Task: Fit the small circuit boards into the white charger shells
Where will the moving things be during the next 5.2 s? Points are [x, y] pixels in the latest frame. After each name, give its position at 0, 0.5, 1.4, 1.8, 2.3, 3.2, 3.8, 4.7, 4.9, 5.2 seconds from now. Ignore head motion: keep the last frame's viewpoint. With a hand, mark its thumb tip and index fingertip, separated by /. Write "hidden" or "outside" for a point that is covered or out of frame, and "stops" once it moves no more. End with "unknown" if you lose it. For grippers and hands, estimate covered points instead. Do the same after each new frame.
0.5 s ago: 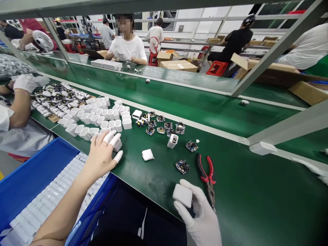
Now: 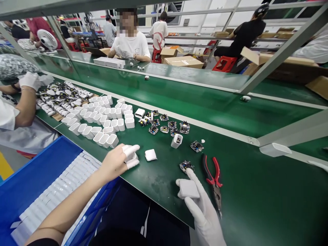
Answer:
circuit board with white cover: [189, 189] [181, 191] [186, 185] [191, 185] [177, 193] [170, 191] [169, 192] [167, 201] [165, 201] [170, 196]
white charger shell: [129, 155] [158, 180] [167, 185] [166, 186] [168, 191] [164, 190] [163, 191] [164, 197] [163, 195] [163, 191]
left hand: [137, 159]/[139, 147] [158, 193]/[164, 167] [166, 197]/[173, 175] [171, 193]/[167, 170] [172, 201]/[170, 184] [171, 202]/[169, 184] [171, 202]/[169, 183] [167, 203]/[170, 185] [167, 206]/[168, 186] [169, 208]/[167, 185]
right hand: [187, 192]/[190, 170] [177, 197]/[181, 177] [197, 188]/[191, 173] [196, 188]/[191, 173] [176, 199]/[184, 180] [170, 198]/[173, 181] [170, 198]/[172, 180] [161, 211]/[171, 180] [166, 207]/[167, 188] [169, 203]/[176, 183]

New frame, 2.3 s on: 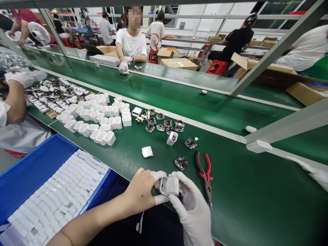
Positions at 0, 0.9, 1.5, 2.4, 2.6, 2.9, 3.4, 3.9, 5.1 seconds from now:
circuit board with white cover: [173, 185] [166, 184] [165, 185] [163, 193] [162, 193] [166, 189] [163, 187] [162, 187] [157, 204]
white charger shell: [163, 185] [160, 184] [158, 184] [159, 192] [157, 191] [158, 187] [157, 186] [157, 186] [152, 210]
left hand: [167, 194]/[165, 178] [167, 195]/[165, 178] [166, 195]/[165, 177] [163, 195]/[166, 178] [163, 198]/[164, 180] [165, 200]/[163, 179] [163, 197]/[163, 181] [162, 198]/[162, 183] [159, 209]/[161, 188]
right hand: [171, 191]/[179, 174] [166, 191]/[169, 174] [166, 190]/[168, 173] [158, 202]/[167, 173] [162, 198]/[164, 180] [165, 195]/[171, 176] [163, 191]/[165, 174] [164, 191]/[164, 174] [152, 202]/[156, 184]

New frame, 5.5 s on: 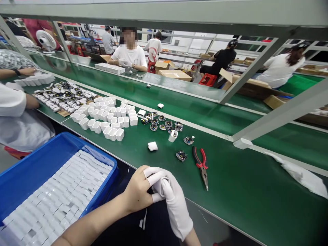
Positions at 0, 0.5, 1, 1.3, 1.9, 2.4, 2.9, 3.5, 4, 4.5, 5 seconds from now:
white charger shell: [160, 187] [157, 189] [160, 184] [160, 180] [162, 178] [192, 173] [221, 170] [224, 171] stops
circuit board with white cover: [152, 146] [152, 146] [152, 146] [152, 146] [152, 146] [152, 146] [155, 148] [175, 162] [172, 164] [171, 171] [170, 170]
white charger shell: [119, 135] [119, 135] [119, 135] [119, 135] [119, 135] [119, 135] [119, 135] [120, 134] [157, 159] [160, 165] [162, 166]
left hand: [163, 189]/[169, 173] [158, 191]/[164, 178] [160, 190]/[168, 176] [163, 188]/[166, 172] [162, 182]/[167, 168] [161, 169]/[163, 149] [154, 154]/[154, 144] [124, 136]/[121, 134] [158, 166]/[162, 160] [172, 179]/[173, 160] [172, 178]/[170, 170]
right hand: [158, 176]/[157, 167] [153, 180]/[154, 169] [155, 184]/[155, 168] [160, 181]/[158, 167] [159, 183]/[163, 169] [188, 176]/[193, 165] [206, 164]/[221, 156] [177, 160]/[173, 155] [170, 169]/[175, 155] [171, 179]/[174, 159] [174, 179]/[177, 159]

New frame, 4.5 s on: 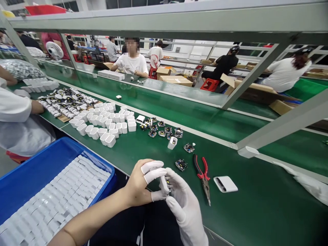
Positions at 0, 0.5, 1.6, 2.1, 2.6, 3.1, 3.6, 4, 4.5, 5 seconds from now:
white charger shell: [155, 176] [157, 177] [161, 179] [159, 180] [162, 183] [165, 187] [166, 189] [165, 186] [163, 183] [166, 184]
left hand: [167, 192]/[167, 171] [164, 192]/[165, 182] [161, 190]/[166, 174] [159, 189]/[165, 177] [163, 185]/[170, 172] [168, 193]/[175, 176] [168, 193]/[177, 179] [166, 191]/[174, 178] [166, 190]/[166, 171] [166, 184]/[167, 170]
right hand: [166, 193]/[169, 170] [169, 193]/[172, 170] [163, 184]/[170, 168] [163, 184]/[163, 169] [166, 185]/[162, 168] [165, 183]/[163, 171] [166, 180]/[160, 172] [165, 181]/[161, 169] [165, 188]/[163, 169] [170, 191]/[166, 173]

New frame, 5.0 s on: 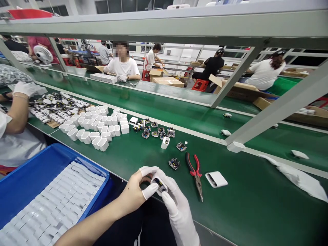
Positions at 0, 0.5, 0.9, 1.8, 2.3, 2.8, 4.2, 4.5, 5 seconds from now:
white charger shell: [159, 184] [174, 179] [214, 157] [198, 150] stops
circuit board with white cover: [226, 133] [226, 133] [226, 133] [195, 120] hidden hidden [154, 174] [148, 171] [143, 168]
white charger shell: hidden hidden hidden hidden [139, 142] [157, 173] [156, 174] [155, 175] [154, 175]
left hand: [158, 184]/[159, 170] [161, 184]/[161, 162] [151, 172]/[155, 165] [132, 151]/[134, 144] [137, 144]/[138, 146] [165, 189]/[166, 165] [157, 184]/[158, 167] [159, 187]/[159, 171] [157, 186]/[158, 172]
right hand: [161, 190]/[157, 173] [176, 181]/[173, 169] [216, 156]/[212, 153] [203, 114]/[201, 117] [188, 154]/[186, 144] [172, 182]/[186, 162] [163, 176]/[166, 163] [158, 178]/[160, 165] [157, 178]/[158, 165]

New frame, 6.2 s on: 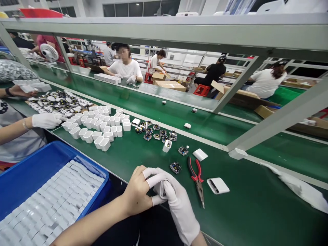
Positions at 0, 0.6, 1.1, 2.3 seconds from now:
right hand: [163, 180]/[156, 170] [161, 183]/[157, 169] [157, 185]/[155, 169] [157, 184]/[155, 182]

